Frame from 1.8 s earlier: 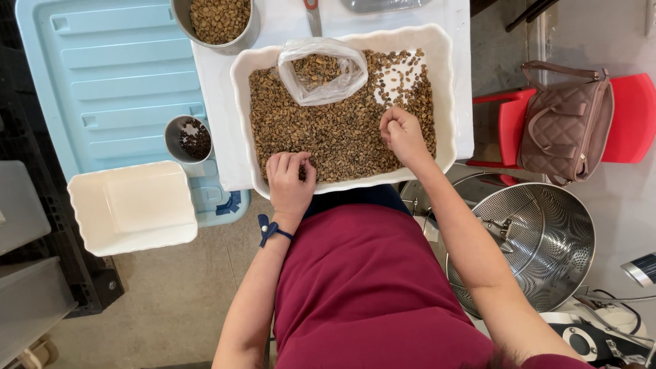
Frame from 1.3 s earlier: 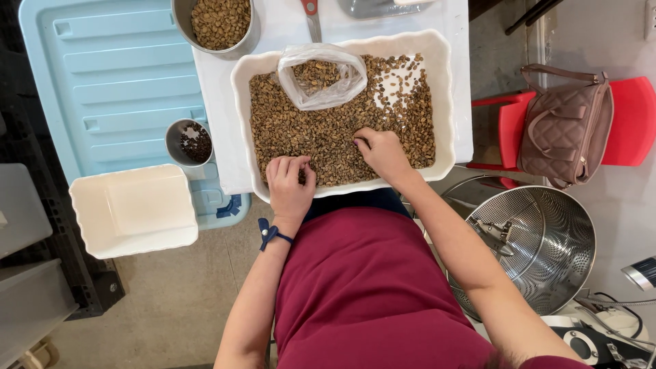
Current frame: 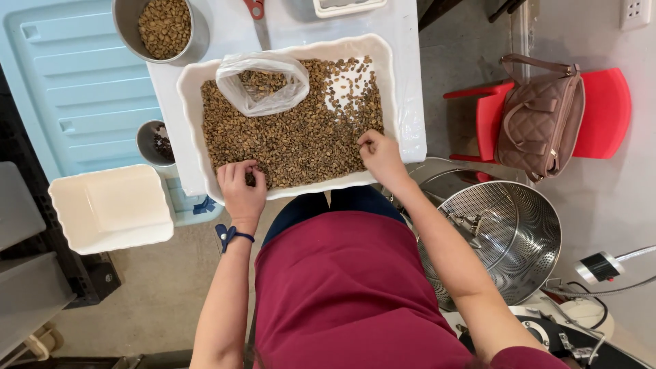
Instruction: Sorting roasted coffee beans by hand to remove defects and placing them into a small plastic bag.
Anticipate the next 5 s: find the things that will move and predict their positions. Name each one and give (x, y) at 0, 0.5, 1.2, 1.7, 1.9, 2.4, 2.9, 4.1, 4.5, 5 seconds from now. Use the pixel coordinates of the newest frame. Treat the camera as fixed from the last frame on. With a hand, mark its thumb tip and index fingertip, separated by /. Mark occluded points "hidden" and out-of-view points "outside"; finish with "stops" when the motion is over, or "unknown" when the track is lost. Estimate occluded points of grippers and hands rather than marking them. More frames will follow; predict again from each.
right hand: (364, 148)/(356, 146) (360, 151)/(359, 150) (344, 131)/(336, 134) (334, 135)/(327, 129) (335, 134)/(331, 127) (335, 134)/(336, 128) (335, 133)/(335, 131) (345, 115)/(340, 112) (339, 117)/(341, 117) (293, 145)/(286, 143)

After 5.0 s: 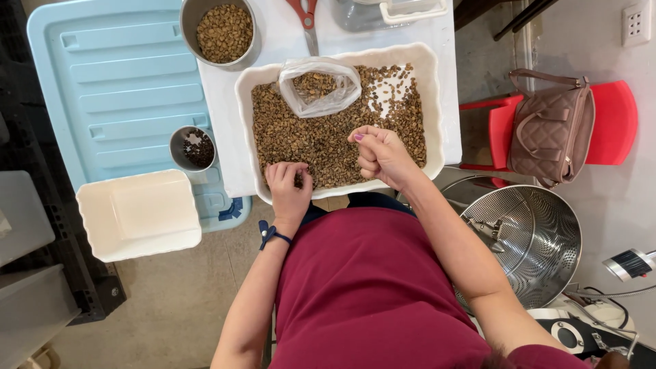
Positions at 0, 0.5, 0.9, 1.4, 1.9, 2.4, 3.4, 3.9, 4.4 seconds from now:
roasted coffee bean: (355, 136) (342, 142) hidden hidden hidden hidden hidden hidden hidden
left hand: (300, 171)/(305, 170) (299, 171)/(304, 170) (289, 169)/(295, 168) (285, 172)/(290, 172) (284, 173)/(290, 172) (283, 172)/(289, 171) (285, 173)/(289, 172) (281, 170)/(284, 162) (282, 171)/(286, 164)
right hand: (356, 138)/(350, 136) (354, 140)/(344, 140) (360, 139)/(358, 144) (358, 140)/(351, 150) (337, 132)/(331, 129) (339, 130)/(335, 135) (331, 135)/(321, 136) (303, 161)/(295, 156) (295, 125)/(290, 121)

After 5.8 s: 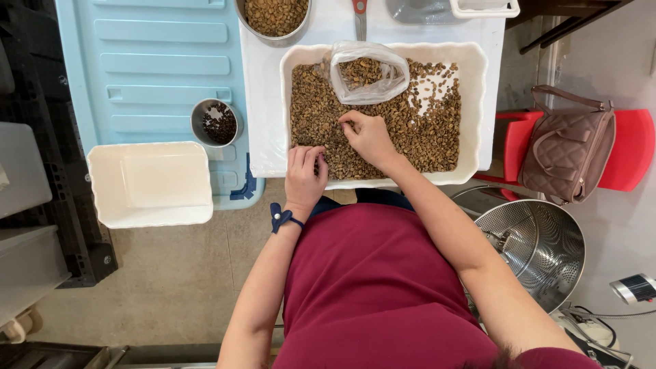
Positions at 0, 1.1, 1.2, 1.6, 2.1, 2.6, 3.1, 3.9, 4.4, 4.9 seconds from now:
roasted coffee bean: hidden hidden hidden hidden hidden hidden hidden (336, 131) (355, 131) hidden
right hand: (347, 125)/(337, 122) (347, 124)/(344, 128) (356, 123)/(351, 128) (366, 118)/(356, 126) (342, 125)/(335, 124) (342, 127)/(339, 128) (330, 131)/(325, 127) (343, 130)/(335, 134) (356, 131)/(355, 133) (378, 134)/(371, 139)

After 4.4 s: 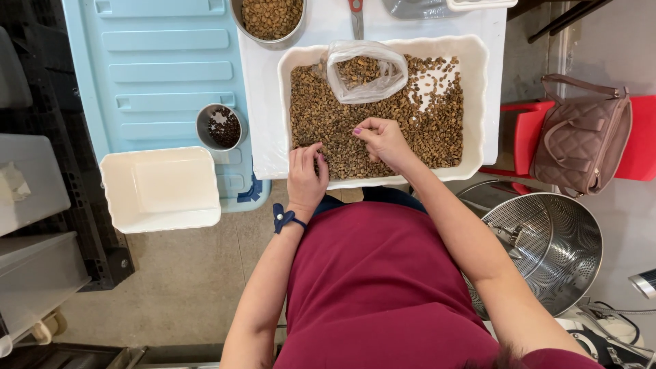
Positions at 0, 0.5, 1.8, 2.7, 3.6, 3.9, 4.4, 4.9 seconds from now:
right hand: (355, 131)/(354, 133) (378, 133)/(370, 139) (370, 130)/(363, 125) (370, 116)/(367, 118) (347, 118)/(342, 114) (350, 117)/(347, 118) (362, 117)/(355, 124) (348, 112)/(346, 112)

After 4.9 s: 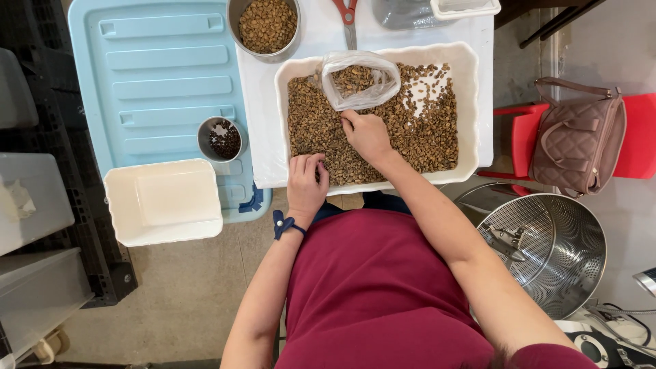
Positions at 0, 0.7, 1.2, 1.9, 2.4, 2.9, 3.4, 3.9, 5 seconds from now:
right hand: (345, 119)/(343, 119) (358, 130)/(353, 134) (253, 5)/(250, 21) (427, 91)/(418, 86) (410, 111)/(406, 106) (392, 97)/(391, 96) (398, 94)/(398, 92) (425, 78)/(424, 75) (410, 79)/(406, 76)

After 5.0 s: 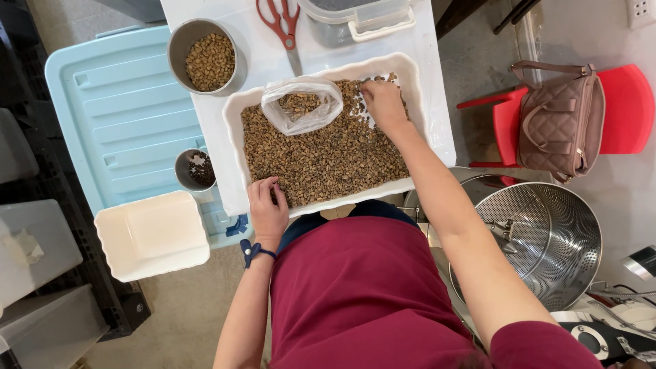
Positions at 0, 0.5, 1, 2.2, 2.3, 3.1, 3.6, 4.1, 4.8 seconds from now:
right hand: (363, 91)/(358, 88) (388, 85)/(380, 84) (368, 101)/(366, 100) (357, 105)/(352, 101) (358, 105)/(353, 104) (391, 112)/(382, 121) (388, 104)/(382, 99) (363, 102)/(359, 100) (370, 110)/(373, 110)

